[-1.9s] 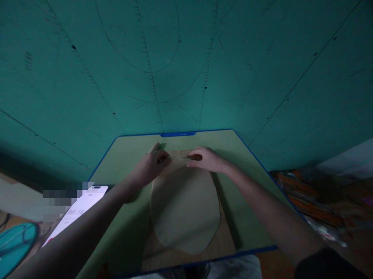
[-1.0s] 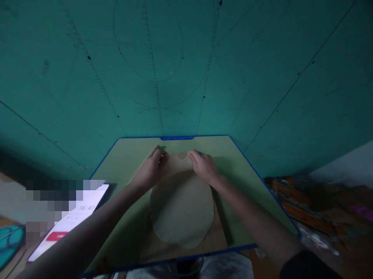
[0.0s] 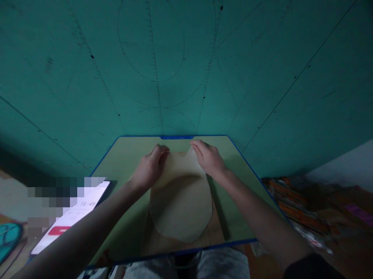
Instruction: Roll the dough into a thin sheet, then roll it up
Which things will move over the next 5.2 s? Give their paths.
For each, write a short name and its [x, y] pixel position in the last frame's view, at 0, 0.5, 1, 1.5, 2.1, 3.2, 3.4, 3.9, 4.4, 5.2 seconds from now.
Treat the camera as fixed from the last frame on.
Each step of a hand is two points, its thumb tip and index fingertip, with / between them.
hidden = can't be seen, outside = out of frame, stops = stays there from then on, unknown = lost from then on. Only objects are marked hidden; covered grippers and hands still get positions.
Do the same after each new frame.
pale dough sheet: [181, 198] [181, 196] [180, 195] [180, 196] [180, 197] [180, 196] [183, 200] [194, 192] [188, 173] [192, 181]
left hand: [166, 153]/[168, 152] [164, 152]/[167, 149] [165, 150]/[167, 147] [165, 150]/[168, 148] [165, 148]/[168, 147] [151, 135]/[157, 133] [140, 119]/[146, 119] [157, 118]/[159, 121] [171, 128]/[168, 134] [181, 170]/[188, 165]
right hand: [193, 147]/[187, 146] [198, 141]/[191, 139] [191, 142]/[189, 147] [180, 151]/[181, 165] [182, 160]/[188, 170] [191, 151]/[203, 162] [203, 145]/[219, 160] [201, 154]/[228, 160] [202, 142]/[214, 156] [198, 140]/[207, 153]

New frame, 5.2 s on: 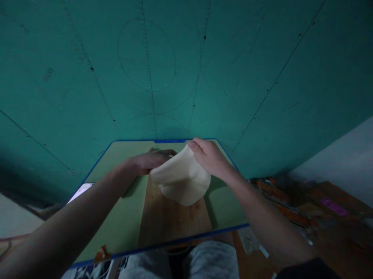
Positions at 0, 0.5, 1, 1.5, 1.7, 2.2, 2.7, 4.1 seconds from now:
pale dough sheet: [184, 177] [185, 178] [174, 181] [175, 164] [176, 177] [177, 200] [177, 194] [176, 202]
left hand: [174, 169]/[180, 165] [178, 166]/[176, 175] [172, 159]/[165, 167] [168, 142]/[162, 149] [165, 149]/[157, 157] [170, 159]/[167, 163] [169, 158]/[164, 161] [167, 166]/[164, 167]
right hand: [188, 142]/[196, 153] [185, 145]/[191, 154] [185, 163]/[190, 168] [193, 141]/[192, 149] [193, 148]/[196, 158] [183, 161]/[184, 164] [182, 158]/[184, 163] [187, 165]/[184, 169]

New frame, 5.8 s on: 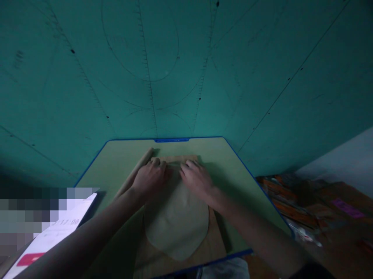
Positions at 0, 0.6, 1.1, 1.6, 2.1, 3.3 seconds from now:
pale dough sheet: [177, 212] [177, 206] [177, 196] [176, 194] [177, 207] [179, 210]
left hand: [169, 168]/[166, 170] [168, 159]/[165, 155] [167, 238]/[169, 237] [169, 236]/[171, 232] [172, 265]/[176, 257] [177, 169]/[172, 168]
right hand: [181, 170]/[180, 170] [184, 158]/[185, 153] [187, 239]/[183, 232] [185, 222]/[187, 227] [191, 254]/[192, 251] [192, 258]/[187, 254]

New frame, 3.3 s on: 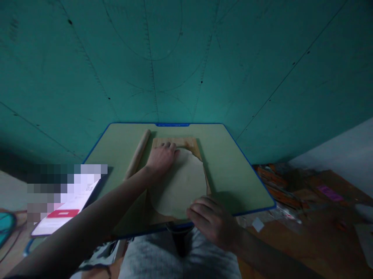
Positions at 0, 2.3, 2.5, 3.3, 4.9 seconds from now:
wooden rolling pin: [137, 156] [137, 156] [137, 156] [137, 156] [129, 156]
right hand: [190, 216]/[186, 214] [195, 144]/[190, 142] [182, 145]/[184, 145] [175, 142]/[178, 143] [230, 175]/[199, 166]

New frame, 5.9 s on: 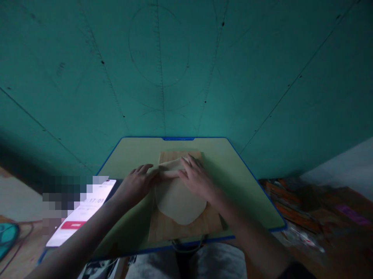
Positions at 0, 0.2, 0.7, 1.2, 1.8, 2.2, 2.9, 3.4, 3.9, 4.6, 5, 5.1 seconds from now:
wooden rolling pin: [168, 175] [169, 170] [171, 164] [170, 158] [171, 167] [171, 158] [171, 170] [171, 157] [171, 163] stops
left hand: [157, 177]/[160, 171] [162, 169]/[161, 159] [161, 163]/[163, 157] [163, 148]/[161, 144] [164, 161]/[159, 153] [165, 149]/[162, 146] [163, 166]/[158, 155] [163, 147]/[159, 147] [162, 156]/[158, 156] [163, 149]/[158, 151] [162, 150]/[159, 150] [162, 152]/[159, 153]
right hand: [178, 171]/[181, 159] [174, 161]/[179, 151] [176, 153]/[180, 146] [179, 145]/[180, 141] [180, 158]/[180, 153] [180, 147]/[181, 144] [181, 163]/[181, 157] [179, 146]/[181, 145] [180, 155]/[181, 155] [180, 148]/[182, 148] [180, 149]/[182, 148] [180, 151]/[182, 152]

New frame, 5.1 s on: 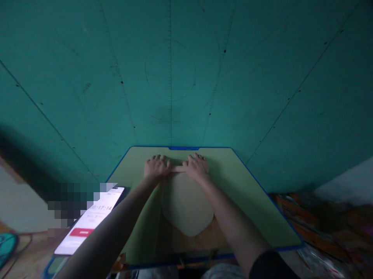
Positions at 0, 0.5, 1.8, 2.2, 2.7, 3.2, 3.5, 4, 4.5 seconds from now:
pale dough sheet: [186, 201] [186, 201] [187, 202] [187, 197] [189, 173] [188, 197] stops
wooden rolling pin: [178, 169] [178, 177] [157, 173] stops
left hand: [169, 161]/[165, 161] [168, 171]/[163, 163] [179, 168]/[176, 169] [177, 161]/[176, 165] [174, 186]/[173, 189] [166, 224]/[171, 225] [170, 231]/[170, 234] [169, 232]/[171, 234] [143, 184]/[141, 179]
right hand: [186, 160]/[188, 161] [185, 170]/[187, 170] [190, 167]/[190, 168] [193, 160]/[193, 162] [201, 184]/[200, 184] [208, 221]/[204, 216] [207, 219]/[202, 217] [207, 219]/[205, 219] [212, 245]/[202, 235]

